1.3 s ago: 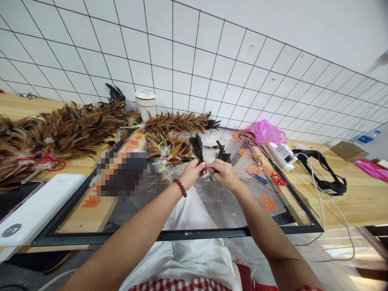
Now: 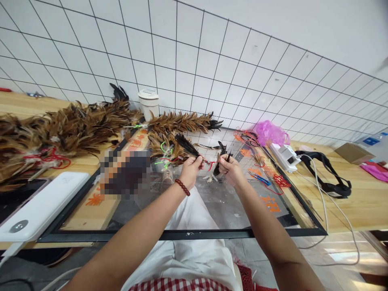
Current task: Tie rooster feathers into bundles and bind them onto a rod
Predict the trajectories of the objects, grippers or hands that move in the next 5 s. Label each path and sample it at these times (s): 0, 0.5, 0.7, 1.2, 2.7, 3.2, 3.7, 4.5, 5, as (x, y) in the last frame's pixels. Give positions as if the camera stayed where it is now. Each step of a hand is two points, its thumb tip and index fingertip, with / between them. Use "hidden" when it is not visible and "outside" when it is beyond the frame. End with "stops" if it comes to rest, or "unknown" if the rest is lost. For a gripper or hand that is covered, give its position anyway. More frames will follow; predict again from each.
black and brown feather bundle: (189, 148) (196, 146) (194, 146) (185, 142) (197, 144) (198, 143) (222, 156) (186, 139) (204, 142)
left hand: (203, 155)/(201, 158) (207, 159)/(206, 161) (208, 159)/(207, 161) (198, 152)/(197, 156) (205, 158)/(203, 160) (207, 158)/(204, 161) (219, 173)/(215, 177) (192, 151)/(193, 155) (202, 159)/(202, 160)
right hand: (218, 162)/(220, 164) (210, 165)/(211, 169) (212, 164)/(213, 167) (211, 174)/(214, 177) (213, 163)/(215, 160) (206, 168)/(210, 163) (210, 168)/(212, 172) (213, 143)/(210, 143) (213, 162)/(208, 161)

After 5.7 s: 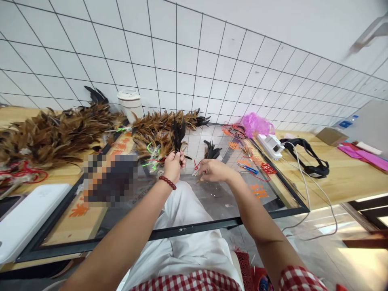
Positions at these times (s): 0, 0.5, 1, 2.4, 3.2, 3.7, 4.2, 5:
black and brown feather bundle: (178, 137) (185, 139) (185, 139) (206, 152) (211, 150) (202, 147) (175, 139) (175, 139)
left hand: (182, 151)/(182, 154) (187, 154)/(187, 157) (187, 155)/(188, 157) (203, 167)/(200, 172) (201, 168)/(200, 171) (195, 161)/(195, 166) (183, 152)/(183, 158) (181, 153)/(182, 158)
right hand: (202, 178)/(199, 177) (210, 166)/(207, 166) (205, 169)/(207, 169) (202, 163)/(200, 164) (197, 159)/(199, 164) (208, 149)/(208, 153) (203, 170)/(197, 165) (202, 169)/(197, 168)

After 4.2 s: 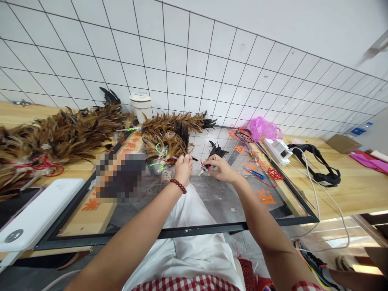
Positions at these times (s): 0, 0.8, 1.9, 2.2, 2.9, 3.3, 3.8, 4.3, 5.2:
black and brown feather bundle: (184, 140) (183, 140) (213, 149) (209, 152) (201, 151) (240, 150) (319, 154) outside (221, 155)
thick brown feather duster: (87, 129) (87, 129) (77, 132) (80, 129) (154, 46) (207, 55) (313, 128) (372, 169) (358, 168)
left hand: (190, 153)/(190, 159) (189, 154)/(190, 159) (81, 146)/(51, 150) (69, 144)/(38, 146) (181, 130)/(179, 144) (228, 146)/(224, 148) (209, 168)/(206, 157) (201, 156)/(198, 150) (205, 169)/(210, 164)
right hand: (209, 172)/(204, 167) (208, 171)/(204, 170) (210, 156)/(208, 156) (206, 160)/(203, 158) (193, 163)/(190, 159) (225, 159)/(223, 166) unknown

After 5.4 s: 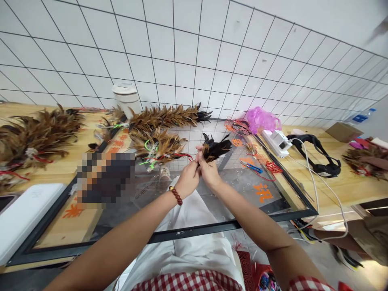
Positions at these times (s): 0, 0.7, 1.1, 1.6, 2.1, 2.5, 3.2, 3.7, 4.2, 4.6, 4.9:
black and brown feather bundle: (216, 150) (213, 149) (180, 131) (156, 125) (178, 130) (203, 143) (225, 156) (202, 183) (185, 186) (183, 189) (179, 181)
black feather bunch with red tie: (207, 141) (207, 141) (207, 141) (201, 146) (200, 145) stops
left hand: (201, 167)/(204, 168) (207, 174)/(204, 178) (190, 151)/(188, 155) (169, 144)/(171, 147) (183, 149)/(184, 152) (199, 163)/(198, 166) (198, 158)/(198, 161) (191, 152)/(191, 156) (200, 159)/(198, 167) (203, 161)/(201, 168) (189, 150)/(187, 157)
right hand: (198, 152)/(194, 149) (199, 158)/(195, 167) (212, 150)/(209, 150) (210, 161)/(200, 159) (203, 157)/(200, 158) (198, 159)/(197, 163) (202, 153)/(202, 156) (195, 167)/(188, 164) (201, 156)/(195, 150) (199, 156)/(199, 158) (214, 150)/(214, 150)

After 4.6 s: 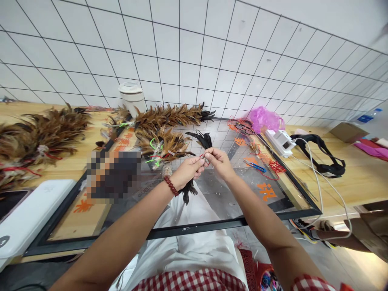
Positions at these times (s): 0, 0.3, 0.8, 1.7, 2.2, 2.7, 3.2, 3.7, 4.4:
black and brown feather bundle: (189, 186) (185, 179) (186, 181) (187, 181) (187, 182) (187, 182) (187, 182) (190, 189) (190, 192)
left hand: (208, 159)/(206, 166) (194, 148)/(192, 156) (196, 149)/(193, 157) (197, 152)/(194, 159) (197, 152)/(194, 160) (195, 152)/(194, 159) (196, 152)/(194, 160) (206, 161)/(202, 169) (207, 162)/(206, 169)
right hand: (204, 154)/(204, 157) (218, 149)/(218, 149) (250, 161)/(249, 161) unknown

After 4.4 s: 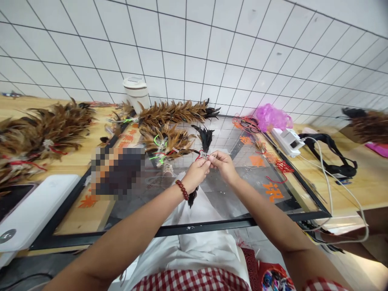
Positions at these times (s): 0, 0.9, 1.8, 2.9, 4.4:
black and brown feather bundle: (194, 190) (194, 187) (195, 183) (187, 174) (191, 184)
loose red string: (283, 167) hidden (283, 163) (242, 165) (260, 165)
small brown feather tuft: (259, 145) (258, 140) (235, 145) stops
left hand: (213, 160)/(211, 167) (209, 157)/(206, 163) (207, 154)/(205, 161) (195, 145)/(193, 151) (209, 156)/(205, 163)
right hand: (208, 157)/(210, 161) (260, 147)/(258, 148) (307, 140)/(314, 140) (251, 156)/(251, 160) (210, 162)/(206, 153)

